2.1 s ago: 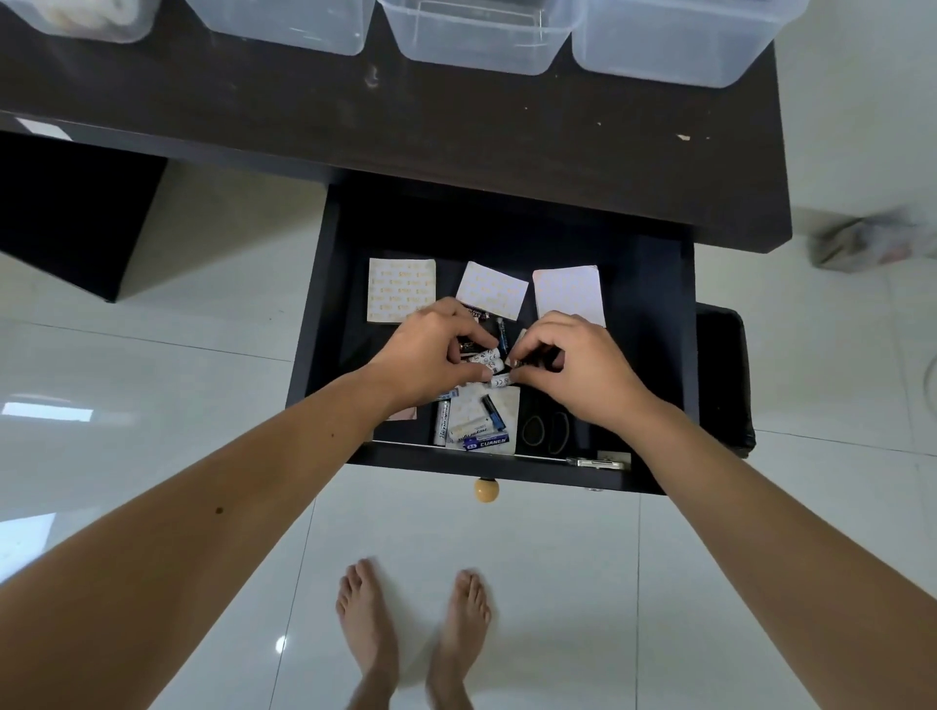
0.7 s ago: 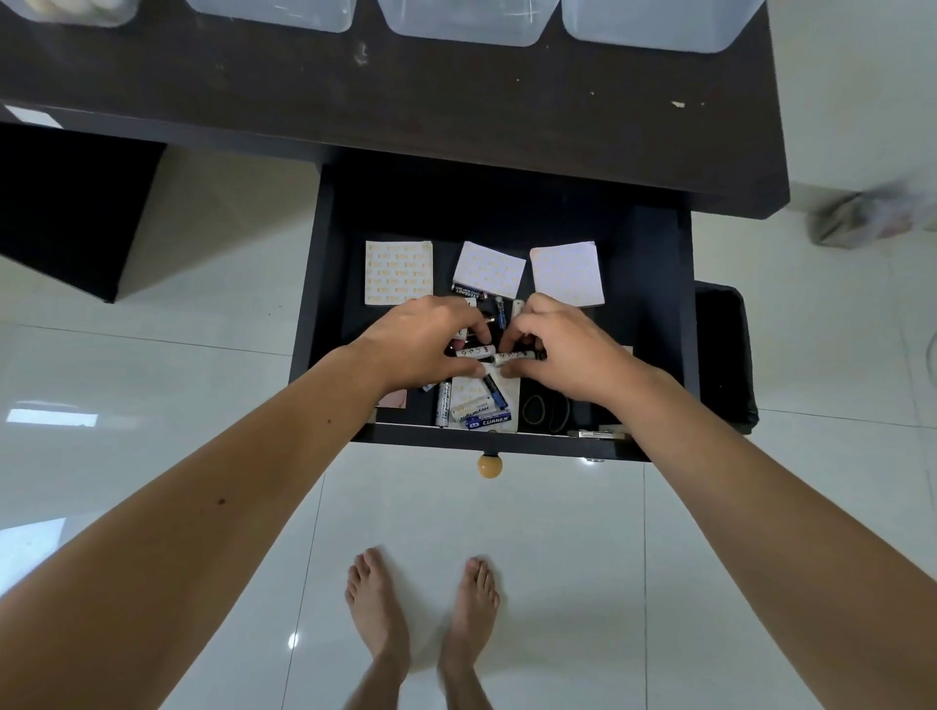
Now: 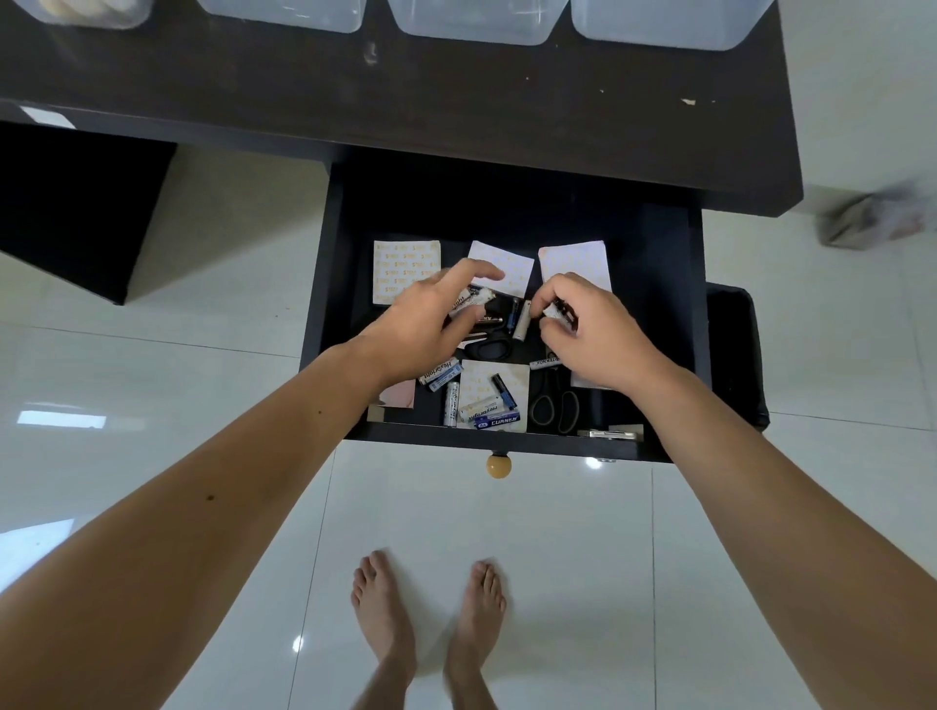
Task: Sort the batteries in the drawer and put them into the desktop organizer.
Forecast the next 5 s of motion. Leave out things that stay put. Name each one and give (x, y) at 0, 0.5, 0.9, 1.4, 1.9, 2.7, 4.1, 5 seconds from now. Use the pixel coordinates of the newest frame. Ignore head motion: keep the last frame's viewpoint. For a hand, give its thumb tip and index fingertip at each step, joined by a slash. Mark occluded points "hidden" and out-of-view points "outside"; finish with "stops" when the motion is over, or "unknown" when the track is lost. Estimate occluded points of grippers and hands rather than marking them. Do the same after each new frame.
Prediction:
bunch of batteries: (468, 303) (458, 312) (462, 321) (471, 308) (449, 301) (459, 303) (419, 325) (439, 318)
bunch of batteries: (555, 313) (535, 325) (533, 317) (548, 305) (546, 311) (543, 306) (540, 313) (569, 340)
left hand: (480, 311)/(497, 284) (481, 329)/(476, 313) (477, 328)/(478, 311) (486, 311)/(488, 310) (467, 307)/(480, 299) (465, 299)/(453, 289) (440, 330)/(444, 326) (457, 323)/(458, 317)
right hand: (550, 324)/(536, 323) (527, 342)/(515, 325) (522, 323)/(529, 314) (528, 307)/(523, 306) (525, 324)/(509, 316) (507, 317)/(510, 311) (508, 327)/(505, 317) (536, 368)/(542, 358)

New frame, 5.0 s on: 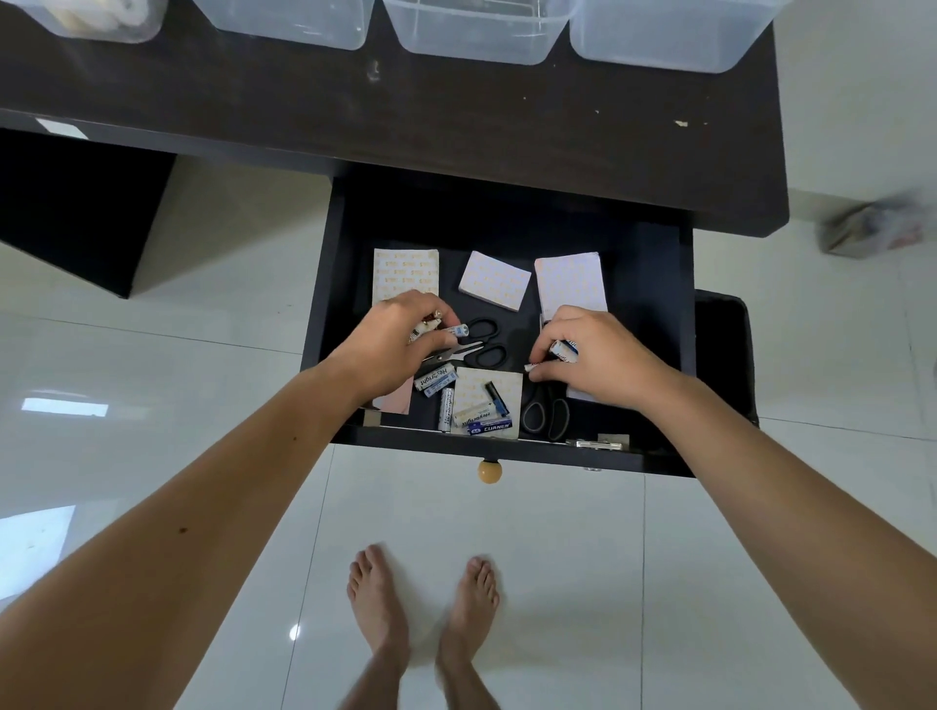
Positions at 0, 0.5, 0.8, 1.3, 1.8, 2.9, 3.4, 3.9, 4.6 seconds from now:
bunch of batteries: (436, 326) (434, 340) (426, 351) (421, 347) (421, 354) (424, 324) (420, 327) (424, 332) (429, 339)
bunch of batteries: (562, 350) (541, 351) (538, 357) (521, 366) (523, 363) (504, 391) (530, 358) (537, 354) (512, 393)
left hand: (453, 332)/(454, 326) (461, 346)/(459, 339) (453, 374)/(441, 360) (453, 377)/(445, 347) (451, 388)/(429, 364) (447, 335)/(448, 325) (448, 344)/(446, 324) (442, 340)/(445, 330) (460, 357)/(457, 344)
right hand: (529, 376)/(535, 367) (503, 377)/(510, 360) (502, 376)/(509, 373) (482, 397)/(499, 384) (490, 386)/(497, 379) (477, 428)/(473, 408) (496, 386)/(486, 365) (510, 383)/(498, 363) (486, 433)/(479, 410)

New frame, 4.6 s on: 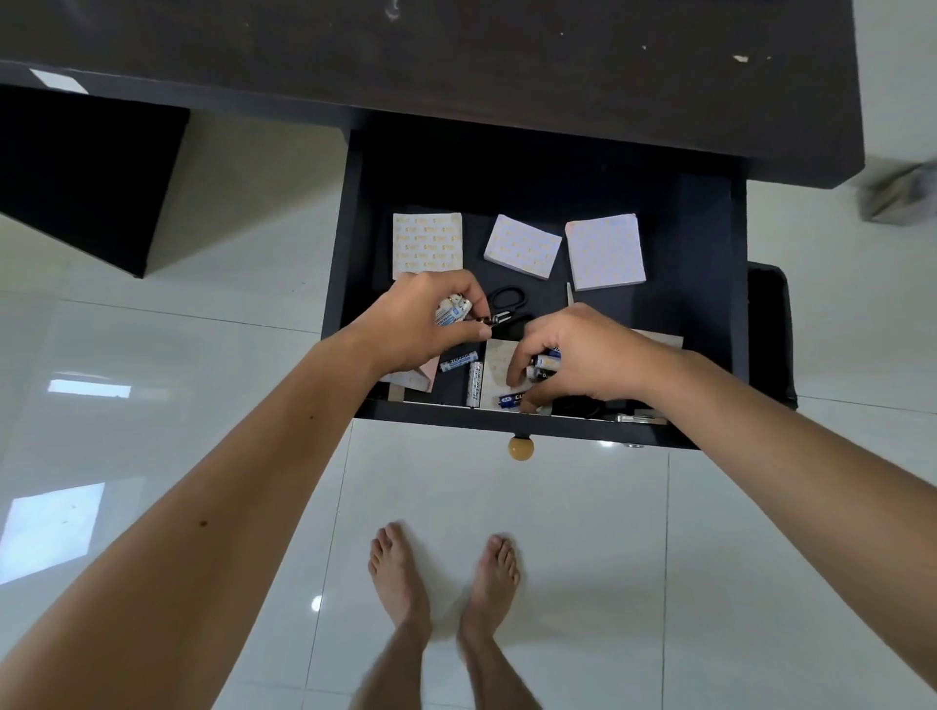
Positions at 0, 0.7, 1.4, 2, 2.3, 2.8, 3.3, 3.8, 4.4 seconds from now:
bunch of batteries: (454, 309) (452, 340) (453, 306) (422, 276) (425, 276) (433, 257) (424, 256) (347, 154) outside
bunch of batteries: (543, 366) (561, 324) (551, 329) (495, 360) (553, 308) (625, 266) (601, 252) (572, 167) outside
left hand: (488, 328)/(484, 314) (464, 373)/(465, 340) (480, 324)/(478, 313) (448, 286)/(465, 265) (449, 287)/(466, 268) (462, 275)/(470, 257) (459, 274)/(468, 255) (390, 171)/(387, 144) outside
right hand: (515, 408)/(507, 384) (530, 348)/(527, 338) (516, 363)/(518, 345) (477, 389)/(463, 376) (516, 337)/(521, 320) (569, 300)/(591, 294) (554, 272)/(576, 265) (526, 191)/(517, 157) outside

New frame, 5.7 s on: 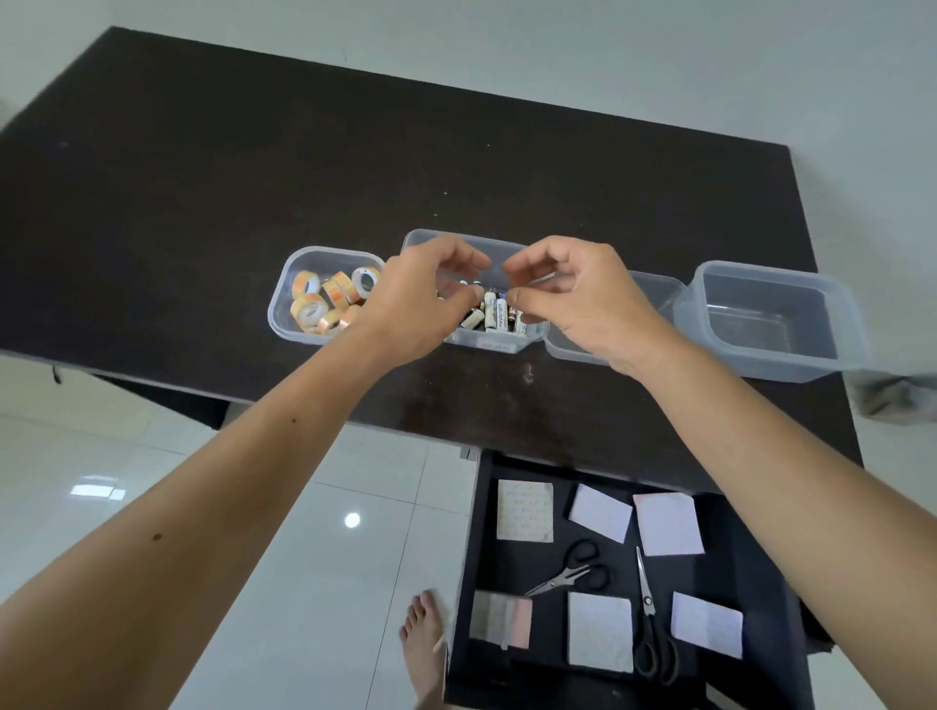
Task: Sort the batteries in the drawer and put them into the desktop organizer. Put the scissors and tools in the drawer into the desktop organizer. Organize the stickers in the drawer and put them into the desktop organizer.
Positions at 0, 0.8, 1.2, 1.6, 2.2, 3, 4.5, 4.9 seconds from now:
small black scissors: (572, 574) (572, 574) (587, 568) (583, 564) (576, 554) (644, 309) (599, 335) (599, 335)
large black and grey scissors: (651, 624) (651, 624) (643, 614) (643, 617) (656, 611) (712, 370) (629, 332) (629, 332)
left hand: (475, 288)/(481, 264) (584, 602)/(593, 577) (593, 584)/(589, 554) (593, 588)/(581, 531) (592, 579)/(587, 557) (651, 315)/(677, 278) (592, 525)/(602, 489) (578, 589)/(585, 543)
right hand: (510, 300)/(507, 275) (641, 614)/(636, 591) (644, 588)/(650, 569) (641, 578)/(646, 582) (661, 577)/(664, 580) (778, 335)/(784, 331) (666, 441)/(670, 427) (631, 635)/(625, 596)

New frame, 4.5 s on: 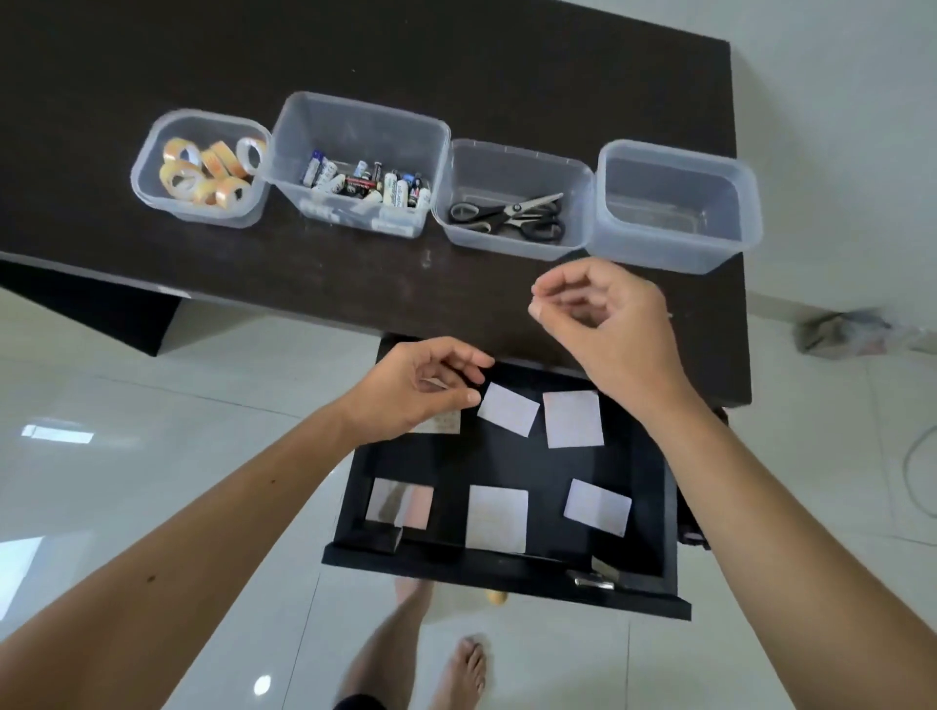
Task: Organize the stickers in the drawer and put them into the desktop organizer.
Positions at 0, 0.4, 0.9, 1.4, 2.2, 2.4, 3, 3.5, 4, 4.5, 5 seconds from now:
square pale pink sticker pad: (572, 419) (572, 419) (572, 419) (574, 420) (562, 424) (553, 433) (500, 433) (482, 470) (494, 452) (469, 457) (297, 439)
square white patterned sticker pad: (496, 520) (496, 520) (502, 517) (504, 516) (502, 517) (505, 518) (526, 479) (512, 469) (509, 467) (485, 466) (329, 440)
left hand: (474, 400)/(487, 366) (469, 469)/(479, 427) (537, 437)/(545, 391) (556, 418)/(556, 380) (543, 419)/(557, 390) (539, 411)/(553, 403) (487, 421)/(497, 410) (488, 440)/(500, 430) (490, 463)/(496, 426) (469, 479)/(474, 424) (310, 455)/(315, 401)
right hand: (539, 307)/(543, 292) (517, 509)/(516, 476) (518, 526)/(509, 488) (526, 526)/(522, 495) (526, 524)/(522, 495) (524, 516)/(520, 491) (551, 473)/(542, 450) (532, 456)/(531, 430) (533, 458)/(535, 434) (518, 458)/(518, 435) (435, 431)/(437, 391)

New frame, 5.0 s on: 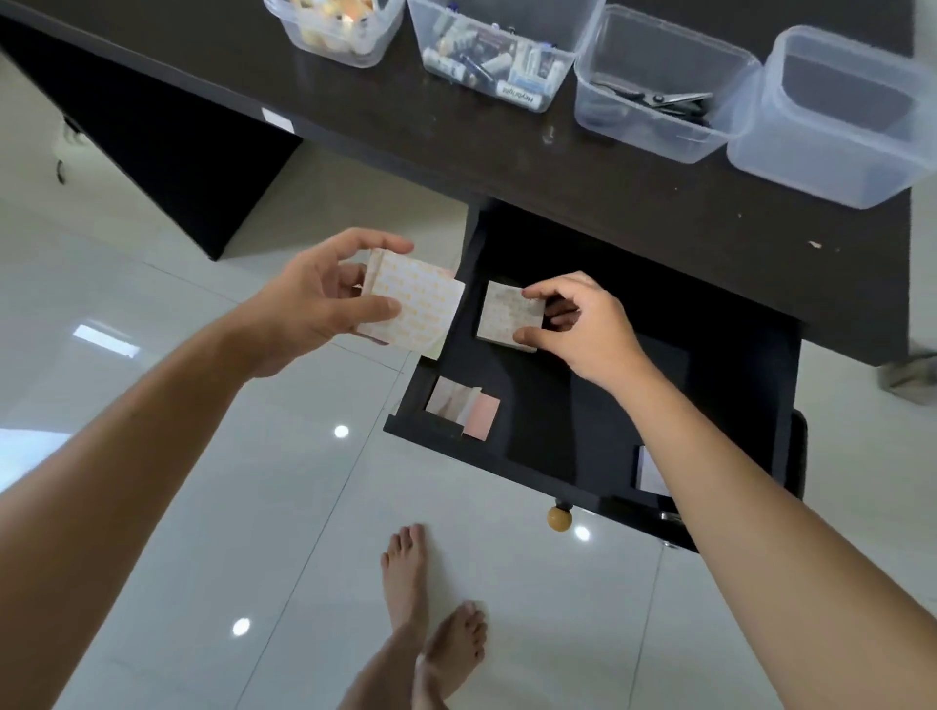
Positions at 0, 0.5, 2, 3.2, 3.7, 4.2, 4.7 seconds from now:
square cream patterned sticker pad: (511, 316) (517, 321) (557, 388) (579, 389) (579, 392) (580, 402) (598, 400)
small lilac sticker pad: (612, 326) (612, 326) (612, 326) (601, 352) (600, 357) (600, 366) (603, 374)
square pale pink sticker pad: (385, 285) (401, 299) hidden hidden hidden hidden hidden
square white patterned sticker pad: (413, 303) (426, 319) hidden hidden hidden hidden hidden
small lilac patterned sticker pad: (653, 471) (653, 471) (653, 471) (653, 471) (664, 492) (656, 432) (611, 360)
left hand: (390, 313)/(406, 257) (404, 328)/(417, 277) (547, 396)/(562, 357) (567, 381)/(585, 330) (565, 387)/(588, 334) (565, 395)/(593, 343) (580, 390)/(599, 335)
right hand: (515, 337)/(525, 296) (513, 364)/(529, 294) (617, 366)/(630, 334) (637, 368)/(635, 348) (647, 483)/(650, 465) (658, 414)/(654, 402) (618, 339)/(623, 330)

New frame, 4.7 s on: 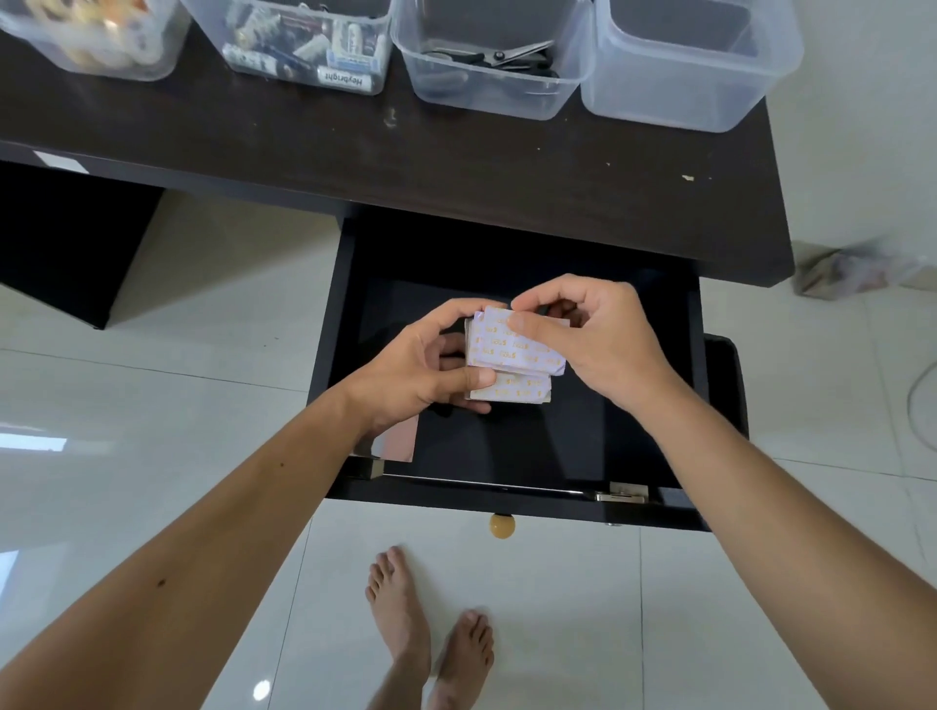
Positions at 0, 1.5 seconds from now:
square cream patterned sticker pad: (514, 386) (325, 337)
small lilac sticker pad: (505, 362) (302, 265)
small lilac patterned sticker pad: (520, 341) (291, 296)
small pink and white sticker pad: (394, 441) (381, 420)
left hand: (491, 382)/(499, 319) (287, 351)/(280, 277)
right hand: (514, 320)/(517, 309) (397, 411)/(383, 396)

